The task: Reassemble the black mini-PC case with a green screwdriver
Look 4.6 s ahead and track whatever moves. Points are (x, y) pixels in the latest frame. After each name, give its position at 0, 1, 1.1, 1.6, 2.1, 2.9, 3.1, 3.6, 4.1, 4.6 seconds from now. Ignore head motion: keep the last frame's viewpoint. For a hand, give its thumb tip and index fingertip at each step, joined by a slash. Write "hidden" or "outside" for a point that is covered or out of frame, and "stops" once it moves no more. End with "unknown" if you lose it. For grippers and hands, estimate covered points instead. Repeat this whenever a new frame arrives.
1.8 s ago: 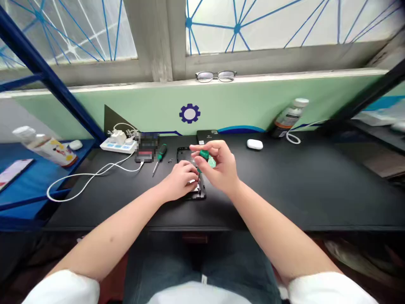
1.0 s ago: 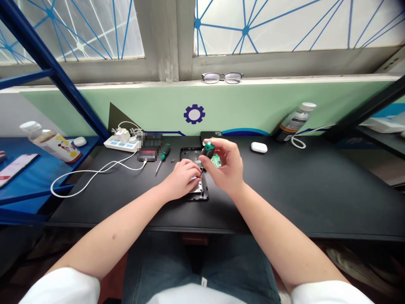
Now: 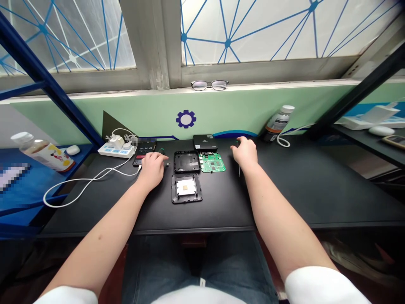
green and black screwdriver: (239, 165) (218, 157) stops
silver metal plate: (186, 187) (186, 182) (195, 180) (211, 184) stops
green circuit board: (212, 162) (212, 162) (212, 162) (212, 162) (205, 161) (183, 161) stops
left hand: (162, 163)/(169, 161) (178, 195)/(182, 175) (178, 194)/(182, 171) (178, 193)/(183, 165) (173, 169)/(175, 157) (175, 169)/(177, 155) (174, 169)/(176, 156) (175, 169)/(177, 158) (176, 169)/(180, 162) (177, 170)/(180, 165)
right hand: (230, 142)/(238, 143) (189, 191)/(180, 180) (198, 188)/(193, 180) (210, 176)/(212, 174) (214, 168)/(216, 170) (188, 168)/(185, 170) stops

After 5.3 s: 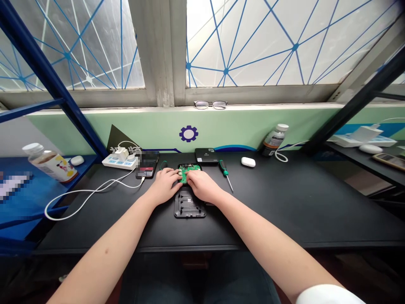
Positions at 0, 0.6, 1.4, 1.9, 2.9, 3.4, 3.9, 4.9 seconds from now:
green and black screwdriver: (225, 172) (225, 172) (225, 172) (225, 172) (225, 172) (222, 167) (202, 170) (190, 171)
silver metal plate: (214, 198) (214, 198) (212, 192) (200, 188) (191, 199) stops
left hand: (180, 183)/(183, 180) (182, 200)/(179, 193) (182, 211)/(180, 197) (182, 207)/(181, 197) (174, 180)/(172, 183) (165, 179)/(170, 181) stops
right hand: (189, 180)/(188, 184) (200, 187)/(208, 185) (217, 204)/(214, 190) (203, 197)/(199, 186) (191, 202)/(191, 192) (221, 168)/(225, 163) (204, 165)/(206, 157) (194, 172)/(206, 166)

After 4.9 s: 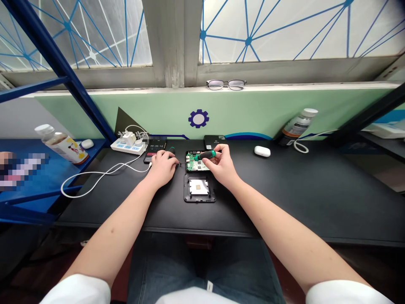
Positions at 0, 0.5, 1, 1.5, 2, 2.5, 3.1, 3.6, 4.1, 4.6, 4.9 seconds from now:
green and black screwdriver: (202, 156) (204, 154) (204, 153) (196, 160) (193, 159) (195, 159) (200, 160) (196, 160) (202, 161) stops
left hand: (173, 164)/(178, 165) (178, 164)/(180, 164) (178, 164)/(180, 164) (190, 180)/(191, 182) (188, 180)/(192, 184) (177, 163)/(180, 165) (169, 162)/(174, 162) (173, 164)/(180, 163) (173, 163)/(180, 164) (174, 164)/(178, 167) (174, 164)/(178, 167)
right hand: (203, 159)/(216, 152) (206, 156)/(221, 150) (207, 155)/(220, 150) (199, 168)/(199, 150) (192, 166)/(191, 150) (199, 163)/(198, 152) (202, 161)/(202, 151) (204, 160)/(198, 150) (199, 163)/(207, 156) (205, 157)/(199, 148) (202, 159)/(207, 154)

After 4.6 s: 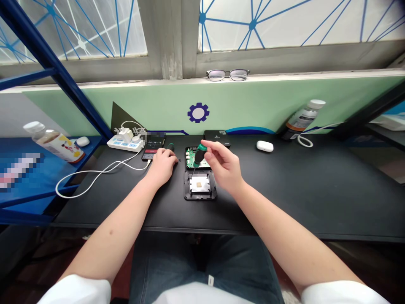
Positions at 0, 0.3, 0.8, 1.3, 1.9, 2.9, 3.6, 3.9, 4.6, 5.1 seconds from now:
green and black screwdriver: (199, 158) (201, 158) (199, 158) (203, 157) (199, 158) (196, 157) (212, 146) (211, 147) (212, 147) (210, 152)
left hand: (173, 161)/(178, 164) (173, 161)/(177, 164) (174, 164)/(177, 166) (177, 162)/(179, 165) (183, 168)/(183, 171) (189, 171)/(186, 174) (190, 173)/(188, 174) (189, 171)/(190, 174) (188, 170)/(190, 175) (190, 172)/(191, 179)
right hand: (206, 154)/(200, 144) (203, 157)/(208, 151) (205, 158)/(197, 148) (203, 157)/(208, 145) (201, 159)/(198, 143) (198, 159)/(198, 145) (213, 148)/(225, 132) (211, 149)/(222, 133) (212, 149)/(223, 132) (206, 157)/(216, 139)

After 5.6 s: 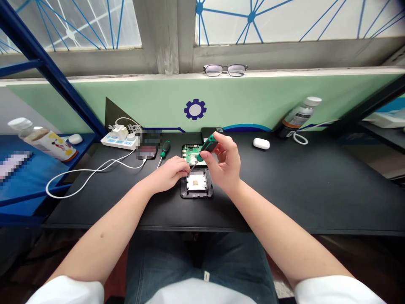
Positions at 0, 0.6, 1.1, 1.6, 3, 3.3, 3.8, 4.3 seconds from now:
green and black screwdriver: (206, 149) (193, 166) (194, 168) (194, 168) (197, 167) stops
left hand: (187, 171)/(187, 178) (187, 180)/(188, 187) (188, 186)/(187, 191) (186, 187)/(192, 180) (187, 186)/(189, 155) (170, 158)/(174, 152) (174, 160)/(178, 160) (176, 161)/(178, 163)
right hand: (203, 155)/(212, 137) (190, 173)/(189, 160) (184, 181)/(190, 162) (193, 174)/(189, 157) (200, 168)/(201, 161) (193, 170)/(192, 161) (192, 173)/(195, 164) (190, 172)/(195, 164)

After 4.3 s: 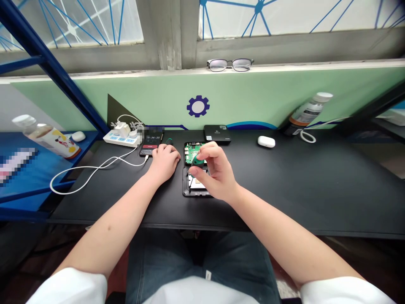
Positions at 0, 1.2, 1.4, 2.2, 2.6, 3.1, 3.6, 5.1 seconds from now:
green and black screwdriver: (198, 164) (223, 140) (221, 141) (215, 142) (221, 144) (217, 148) (219, 150) (215, 156)
left hand: (177, 159)/(180, 161) (189, 167)/(188, 165) (191, 169)/(192, 164) (191, 173)/(194, 169) (190, 182)/(196, 169) (190, 187)/(192, 178) stops
right hand: (191, 171)/(197, 163) (225, 140)/(240, 121) (222, 141)/(236, 123) (211, 149)/(221, 126) (213, 148)/(221, 129) (209, 152)/(215, 137) (210, 153)/(216, 138) (202, 159)/(212, 143)

